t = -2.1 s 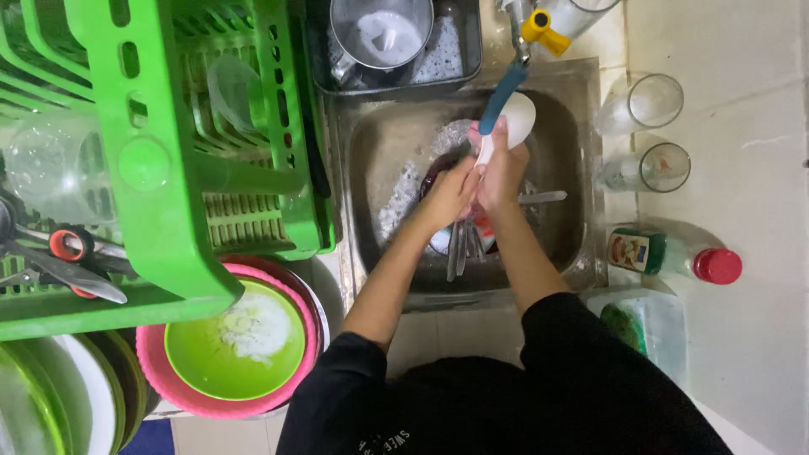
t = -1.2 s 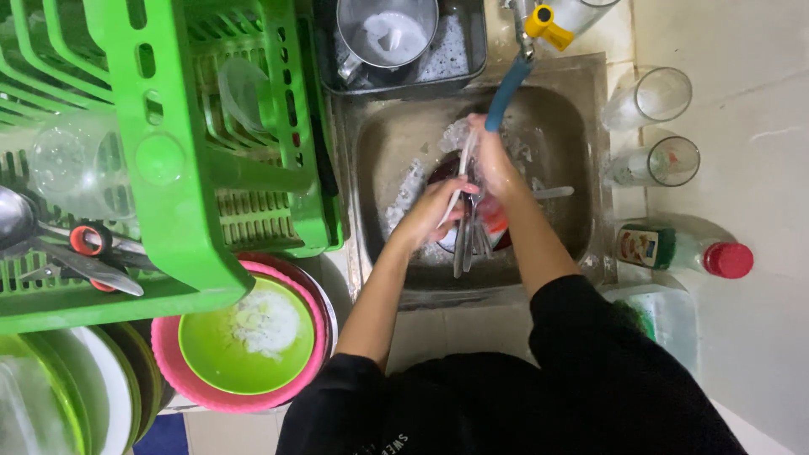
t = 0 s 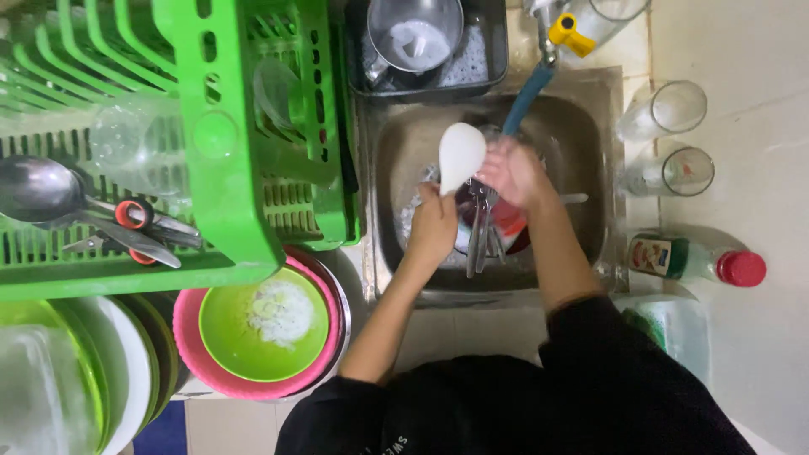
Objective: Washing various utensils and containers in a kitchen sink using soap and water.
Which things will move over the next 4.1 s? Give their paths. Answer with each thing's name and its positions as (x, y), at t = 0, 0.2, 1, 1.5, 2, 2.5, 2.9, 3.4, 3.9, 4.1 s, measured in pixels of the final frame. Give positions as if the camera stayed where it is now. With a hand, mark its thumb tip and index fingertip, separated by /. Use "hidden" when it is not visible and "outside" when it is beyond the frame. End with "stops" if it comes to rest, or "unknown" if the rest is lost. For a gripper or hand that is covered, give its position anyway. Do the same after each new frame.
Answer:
white plastic rice paddle: (454, 174) (471, 185) (88, 267) (76, 257) stops
bunch of metal forks: (480, 238) (480, 238) (480, 238) (480, 238) (481, 232) (488, 215) (487, 182) (491, 183) (486, 165) (492, 178)
left hand: (447, 194)/(438, 189) (467, 207)/(464, 209) (455, 310)/(460, 304) (464, 257)/(463, 236) (488, 248)/(476, 233) (479, 202)/(472, 197) (481, 191)/(483, 205) (485, 196)/(486, 200) (474, 207)/(485, 223) (481, 218)/(487, 205)
right hand: (501, 138)/(483, 147) (467, 190)/(449, 201) (81, 309)/outside (523, 228)/(522, 213) (482, 206)/(490, 211) (500, 189)/(501, 201) (488, 154)/(484, 143) (513, 137)/(494, 141) (483, 153)/(475, 141) (500, 144)/(489, 142)

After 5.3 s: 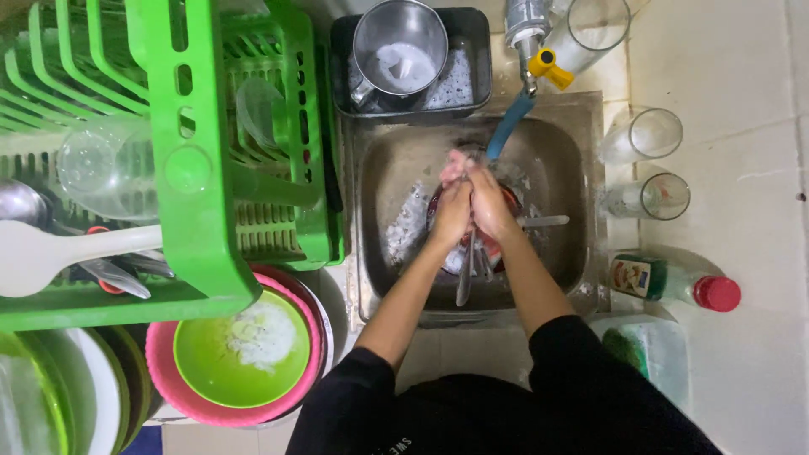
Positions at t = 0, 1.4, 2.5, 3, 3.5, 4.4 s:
bunch of metal forks: (468, 164) (471, 158) (471, 177) (480, 174) (473, 162) (500, 121)
left hand: (470, 183)/(482, 191) (462, 190)/(470, 200) (468, 182)/(471, 209) (477, 181)/(490, 192) (465, 183)/(471, 196) (474, 279)/(476, 275)
right hand: (471, 161)/(450, 158) (482, 163)/(467, 149) (477, 163)/(465, 170) (487, 151)/(473, 150) (473, 159)/(456, 167) (488, 156)/(468, 140)

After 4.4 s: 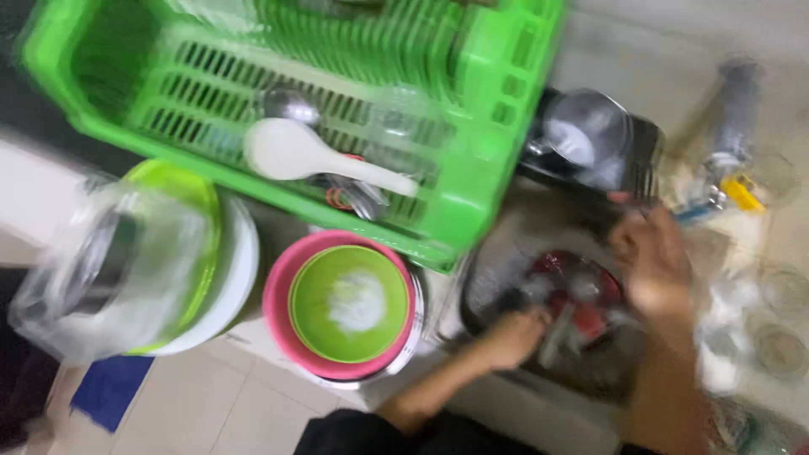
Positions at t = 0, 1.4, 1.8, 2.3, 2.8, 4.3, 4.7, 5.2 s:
bunch of metal forks: (645, 202) hidden hidden (284, 124) stops
steel ladle: (556, 331) (542, 307) (557, 289) (563, 275) (560, 270) (571, 263) (555, 258) (572, 253)
left hand: (542, 333)/(542, 330) (540, 282)/(535, 274) (547, 255)/(543, 264) (563, 242)/(574, 259) (561, 230)/(559, 263) (546, 288)/(547, 292) (521, 273)/(525, 285) (551, 287)/(543, 272)
right hand: (636, 224)/(620, 205) (570, 299)/(577, 287) (567, 250)/(568, 245) (586, 231)/(584, 228) (584, 227)/(576, 223) (597, 203)/(594, 213) (571, 217)/(569, 220) (574, 224)/(587, 203)

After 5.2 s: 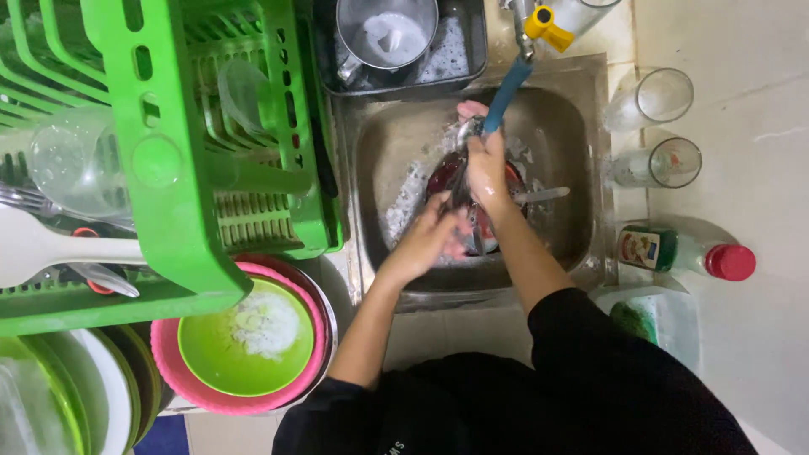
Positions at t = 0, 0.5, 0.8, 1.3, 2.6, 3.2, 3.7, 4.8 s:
steel ladle: (464, 171) (473, 183) (486, 161) (520, 148) (496, 164) (503, 167) (492, 145) (496, 174)
left hand: (457, 216)/(449, 201) (480, 145)/(485, 147) (460, 131)/(467, 147) (480, 156)/(480, 178) (459, 127)/(473, 133) (469, 122)/(483, 132) (462, 149)/(471, 149) (492, 145)/(484, 132)
right hand: (464, 135)/(465, 108) (490, 140)/(485, 124) (490, 175)/(488, 167) (491, 154)/(498, 152) (509, 182)/(508, 172) (514, 179)/(520, 166) (463, 144)/(456, 143) (514, 218)/(501, 213)

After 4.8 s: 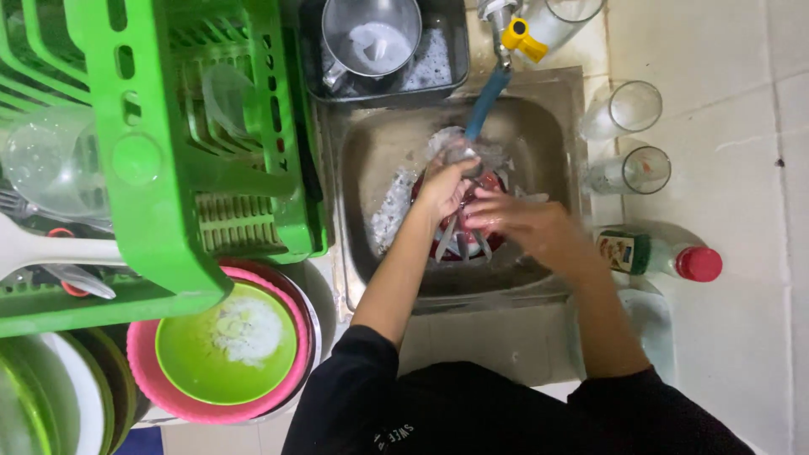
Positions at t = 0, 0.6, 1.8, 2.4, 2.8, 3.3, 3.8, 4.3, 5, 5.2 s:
steel ladle: (478, 181) (488, 188) (462, 183) (481, 186) (462, 197) (477, 178) (439, 168) (449, 178) (470, 175) (498, 176)
left hand: (473, 152)/(465, 139) (463, 149)/(468, 161) (433, 214)/(439, 199) (433, 143)/(463, 158) (449, 124)/(460, 147) (443, 125)/(456, 143) (404, 164)/(416, 171) (408, 173)/(426, 182) (445, 141)/(456, 152) (463, 144)/(469, 144)
right hand: (495, 223)/(482, 219) (513, 219)/(492, 204) (505, 97)/(495, 105) (473, 191)/(469, 173) (484, 216)/(475, 181) (493, 187)/(493, 190) (437, 144)/(442, 162) (461, 131)/(468, 154) (476, 181)/(468, 173) (487, 186)/(487, 194)

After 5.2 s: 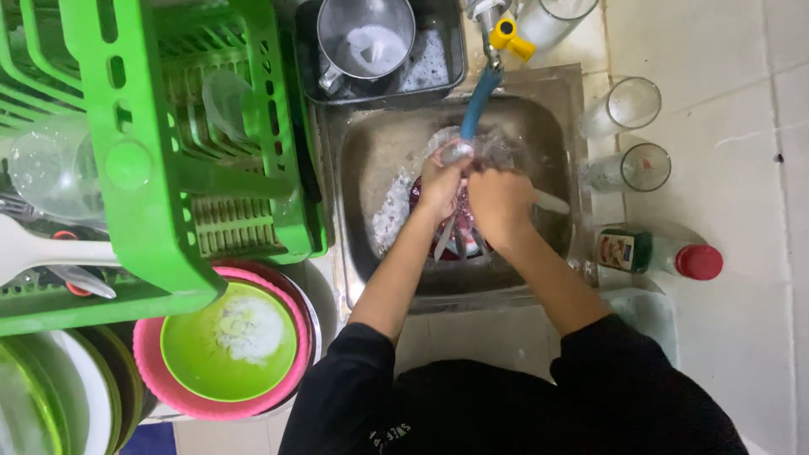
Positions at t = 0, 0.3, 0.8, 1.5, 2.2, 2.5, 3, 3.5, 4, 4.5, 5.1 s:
steel ladle: (496, 177) (493, 166) (454, 159) (421, 186) (164, 154) (33, 246) stops
bunch of metal spoons: (458, 236) (458, 236) (458, 236) (458, 236) (458, 236) (458, 236) (458, 236) (455, 211) (445, 217) (454, 202) (455, 195)
left hand: (460, 145)/(467, 145) (452, 151)/(454, 165) (419, 166)/(421, 151) (378, 180)/(375, 164) (441, 278)/(454, 275) (444, 282)/(457, 280) (446, 236)/(442, 216) (448, 233)/(444, 226) (454, 224)/(452, 233) (453, 205)/(459, 216) (457, 161)/(466, 167)
right hand: (483, 187)/(484, 195) (463, 168)/(484, 178) (440, 139)/(442, 137) (465, 200)/(458, 192) (231, 209)/(164, 159) (39, 314)/outside (469, 219)/(473, 182) (462, 192)/(463, 187) (450, 190)/(463, 167) (444, 162)/(455, 163) (457, 148)/(453, 139)

